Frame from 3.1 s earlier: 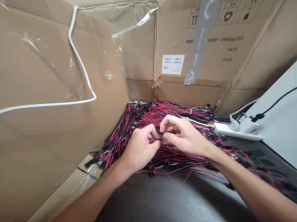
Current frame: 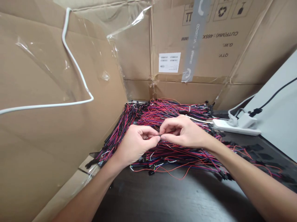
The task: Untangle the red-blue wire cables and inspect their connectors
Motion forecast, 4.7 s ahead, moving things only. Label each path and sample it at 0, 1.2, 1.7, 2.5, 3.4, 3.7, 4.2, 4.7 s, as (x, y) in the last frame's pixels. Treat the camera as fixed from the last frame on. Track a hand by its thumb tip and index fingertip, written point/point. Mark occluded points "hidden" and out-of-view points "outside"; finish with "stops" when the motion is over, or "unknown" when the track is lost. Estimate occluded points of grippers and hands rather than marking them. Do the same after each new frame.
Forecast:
red-blue wire cable with black connectors: (159, 136) (162, 136) (162, 127) (161, 137) (155, 130) (154, 130) (149, 129) (150, 130)
left hand: (159, 138)/(161, 141) (159, 138)/(158, 141) (152, 127)/(153, 130) (155, 144)/(150, 152) (151, 130)/(150, 137) (149, 130)/(147, 138) (140, 132)/(139, 130) (144, 130)/(140, 135)
right hand: (162, 137)/(163, 139) (165, 137)/(167, 142) (195, 130)/(205, 138) (195, 113)/(191, 119) (192, 115)/(194, 121) (190, 117)/(197, 123) (187, 121)/(190, 127) (182, 128)/(184, 132)

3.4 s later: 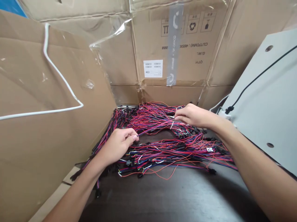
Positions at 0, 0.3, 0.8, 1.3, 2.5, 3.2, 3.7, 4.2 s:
red-blue wire cable with black connectors: (142, 134) (141, 135) (137, 135) (137, 135) (106, 149) hidden hidden hidden
left hand: (137, 135)/(137, 142) (135, 135)/(135, 144) (128, 138)/(127, 136) (132, 136)/(128, 141) (181, 203)/(175, 210) (149, 161)/(148, 165) (135, 148)/(138, 149) (140, 135)/(141, 138)
right hand: (175, 118)/(178, 123) (174, 119)/(181, 124) (171, 124)/(174, 129) (167, 130)/(169, 134) (103, 117)/(107, 123) (182, 153)/(178, 151) (171, 143)/(171, 143) (174, 122)/(172, 125)

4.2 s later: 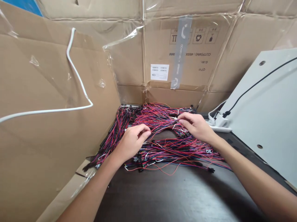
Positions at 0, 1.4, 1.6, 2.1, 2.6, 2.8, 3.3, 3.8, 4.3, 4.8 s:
red-blue wire cable with black connectors: hidden (169, 139) (166, 137) (170, 140) (181, 135) (185, 139) (215, 158) (202, 193) (180, 187) (173, 188)
left hand: (150, 132)/(150, 135) (146, 130)/(145, 130) (143, 128)/(142, 128) (140, 129)/(139, 125) (148, 150)/(156, 136) (152, 152)/(161, 140) (166, 167)/(162, 163) (142, 186)/(160, 197) (126, 165)/(134, 172) (249, 218)/(244, 203)
right hand: (180, 121)/(178, 124) (193, 132)/(197, 136) (191, 131)/(195, 135) (191, 146)/(192, 135) (214, 130)/(214, 133) (221, 136)/(221, 139) (275, 154)/(266, 159) (278, 202)/(266, 203) (243, 200)/(232, 199) (246, 207)/(236, 199)

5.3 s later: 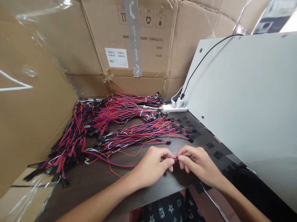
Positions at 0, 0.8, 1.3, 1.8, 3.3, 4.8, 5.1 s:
red-blue wire cable with black connectors: (128, 167) (121, 171) (123, 170) (124, 168) (127, 166) stops
left hand: (175, 161)/(178, 167) (175, 165)/(176, 168) (173, 172)/(174, 169) (167, 171)/(172, 171) (164, 165)/(169, 171) (164, 163)/(168, 171) (166, 163)/(169, 169)
right hand: (178, 156)/(178, 162) (173, 159)/(174, 163) (170, 163)/(177, 165) (178, 162)/(185, 163) (177, 161)/(175, 170) (178, 164)/(177, 172) (175, 162)/(176, 171)

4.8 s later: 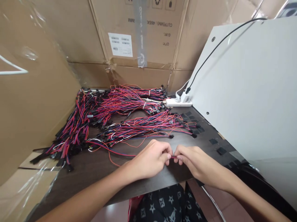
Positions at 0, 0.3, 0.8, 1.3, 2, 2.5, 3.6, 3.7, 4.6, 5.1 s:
red-blue wire cable with black connectors: (129, 156) (128, 156) (127, 159) (125, 160) (122, 159) (123, 157) stops
left hand: (166, 155)/(170, 163) (169, 155)/(171, 161) (169, 156)/(171, 161) (169, 164)/(168, 167) (162, 159)/(164, 162) (159, 156)/(162, 160) (164, 154)/(164, 159) (163, 154)/(163, 159) (163, 152)/(165, 156) (162, 151)/(163, 154)
right hand: (180, 157)/(178, 164) (177, 155)/(178, 163) (176, 159)/(176, 168) (177, 163)/(183, 172) (176, 156)/(176, 163) (173, 154)/(172, 161) (169, 155)/(170, 156) (169, 156)/(171, 157) (173, 151)/(177, 152) (178, 152)/(179, 148)

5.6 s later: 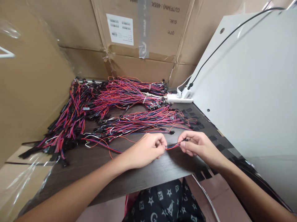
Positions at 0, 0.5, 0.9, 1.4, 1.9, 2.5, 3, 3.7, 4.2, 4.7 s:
red-blue wire cable with black connectors: (122, 153) (118, 157) (118, 157) (117, 157) (117, 157) (119, 155) (123, 154) (122, 156) (118, 159) (118, 161)
left hand: (162, 150)/(165, 151) (167, 150)/(165, 154) (168, 150)/(168, 150) (171, 146)/(168, 152) (168, 149)/(167, 153) (161, 158)/(168, 158) (161, 149)/(164, 152) (167, 150)/(171, 153) (162, 147)/(166, 152) (166, 152)/(166, 157)
right hand: (179, 144)/(179, 144) (167, 150)/(167, 144) (171, 144)/(170, 143) (168, 145)/(171, 145) (169, 144)/(170, 144) (176, 148)/(174, 147) (177, 144)/(176, 145) (179, 147)/(175, 150) (173, 145)/(171, 152) (170, 150)/(171, 158)

